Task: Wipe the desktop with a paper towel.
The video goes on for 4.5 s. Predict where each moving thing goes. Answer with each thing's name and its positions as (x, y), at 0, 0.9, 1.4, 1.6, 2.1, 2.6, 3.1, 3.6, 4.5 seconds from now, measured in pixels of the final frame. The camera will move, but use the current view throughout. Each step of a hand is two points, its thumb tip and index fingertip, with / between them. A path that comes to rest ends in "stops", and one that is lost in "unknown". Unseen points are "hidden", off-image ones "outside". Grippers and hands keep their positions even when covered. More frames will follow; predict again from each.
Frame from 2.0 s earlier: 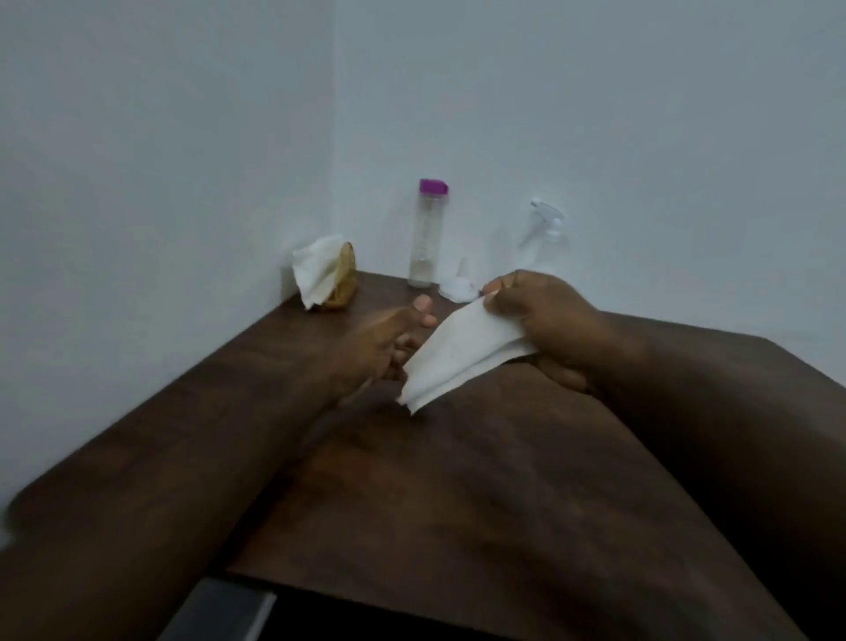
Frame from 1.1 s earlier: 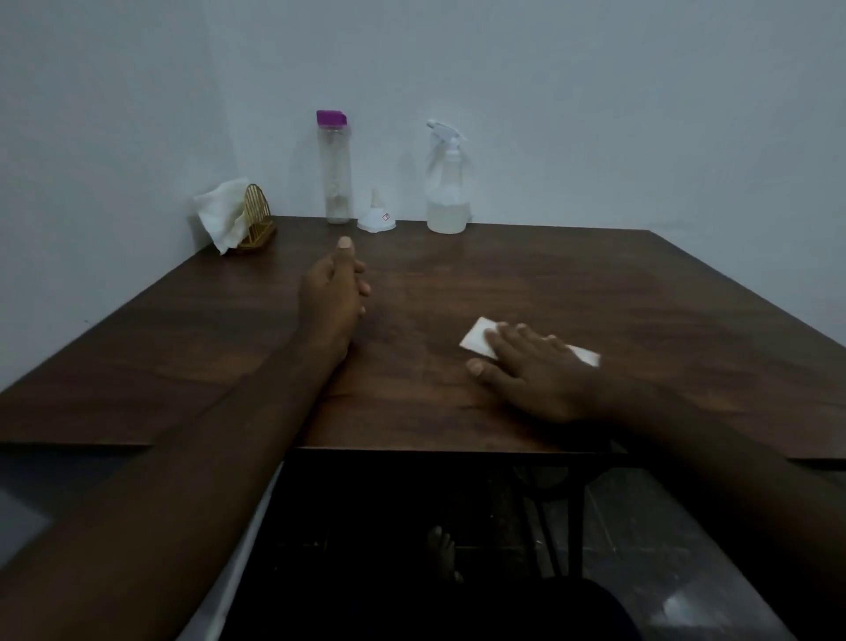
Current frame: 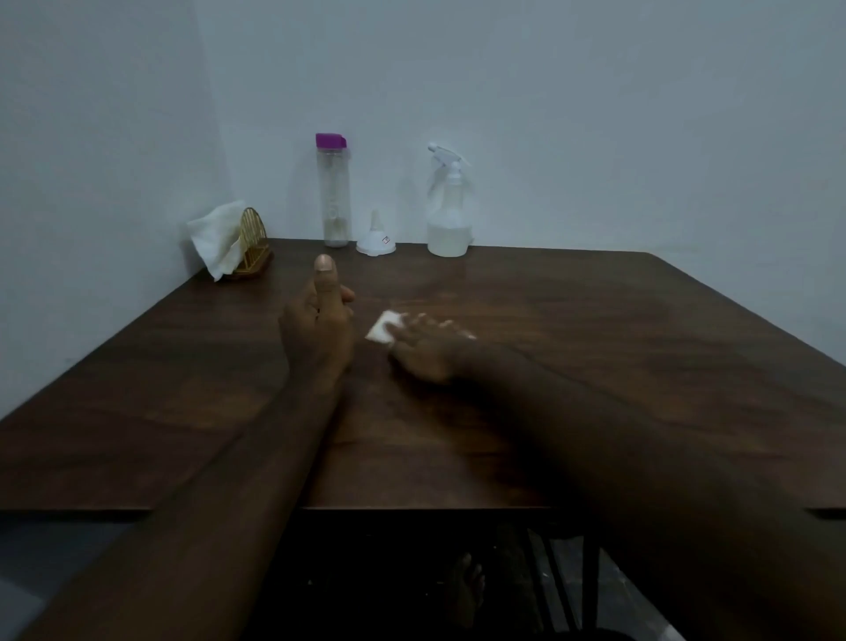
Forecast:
folded white paper towel: (412, 329) (455, 291) (467, 291) (402, 302) (372, 320) (399, 362) (367, 443) (647, 424) (721, 382)
left hand: (316, 255)/(355, 301) (319, 271)/(328, 296) (353, 273)/(348, 300) (344, 274)/(348, 284) (330, 269)/(336, 281) (349, 268)/(353, 289) (335, 278)/(345, 306) (478, 293)/(471, 320) (507, 287)/(505, 314)
right hand: (385, 343)/(387, 321) (438, 302)/(446, 289) (429, 295)/(448, 284) (386, 310)/(379, 299) (340, 352)/(331, 324) (352, 399)/(352, 358) (292, 499)/(302, 431) (584, 428)/(578, 387) (632, 372)/(641, 355)

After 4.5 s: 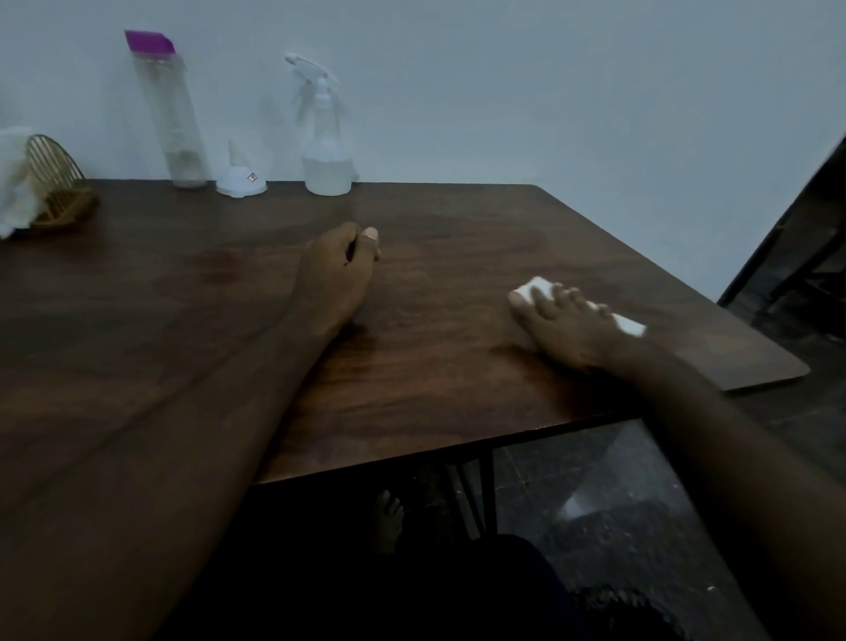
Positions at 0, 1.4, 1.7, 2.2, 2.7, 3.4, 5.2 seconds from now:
folded white paper towel: (575, 307) (464, 352) (421, 327) (446, 286) (442, 285) (429, 243) (365, 225)
left hand: (374, 225)/(377, 256) (345, 218)/(358, 248) (347, 218)/(362, 249) (337, 215)/(360, 253) (356, 228)/(361, 257) (297, 196)/(323, 232) (334, 185)/(330, 229)
right hand: (502, 305)/(517, 287) (476, 243)/(479, 229) (374, 345)/(419, 301) (415, 297)/(442, 281) (425, 307)/(431, 277) (398, 246)/(423, 234) (338, 242)/(354, 229)

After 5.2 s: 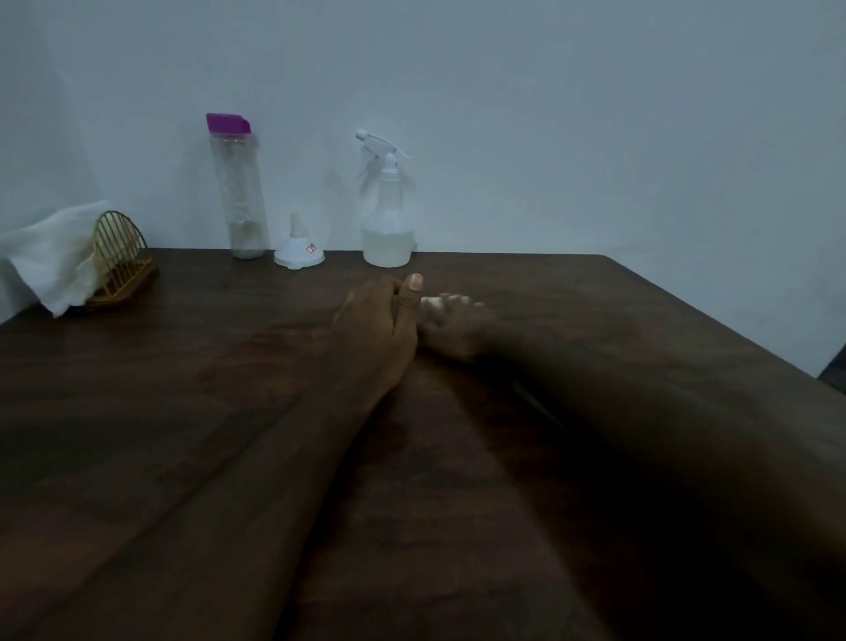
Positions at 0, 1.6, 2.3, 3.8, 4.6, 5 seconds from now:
folded white paper towel: (435, 307) (541, 315) (584, 374) (412, 377) (584, 314) (615, 382)
left hand: (412, 270)/(402, 317) (434, 263)/(425, 300) (406, 323)/(416, 376) (311, 288)/(344, 336) (461, 301)/(451, 333) (437, 298)/(451, 328)
right hand: (405, 327)/(419, 308) (517, 323)/(520, 305) (572, 388)/(566, 358) (385, 397)/(393, 361) (561, 314)/(575, 306) (604, 395)/(603, 361)

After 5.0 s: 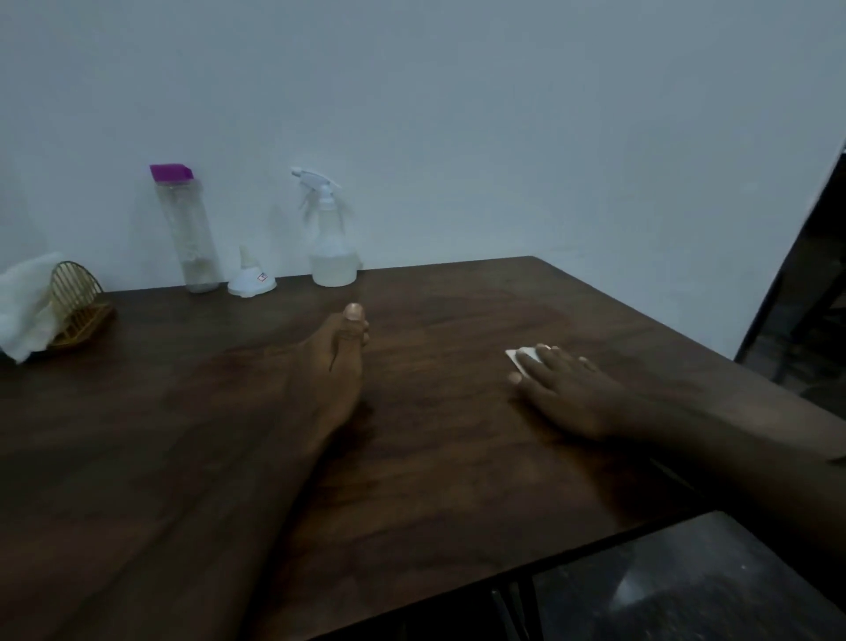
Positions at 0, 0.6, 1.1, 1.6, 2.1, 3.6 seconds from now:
folded white paper towel: (529, 361) (332, 456) (556, 413) (428, 411) (562, 489) outside
left hand: (352, 304)/(374, 328) (331, 314)/(336, 353) (336, 320)/(354, 361) (338, 311)/(372, 354) (576, 485)/(540, 415) outside
right hand: (515, 371)/(519, 345) (312, 492)/(308, 434) (515, 428)/(537, 391) (406, 436)/(404, 393) (521, 618)/(526, 444) outside

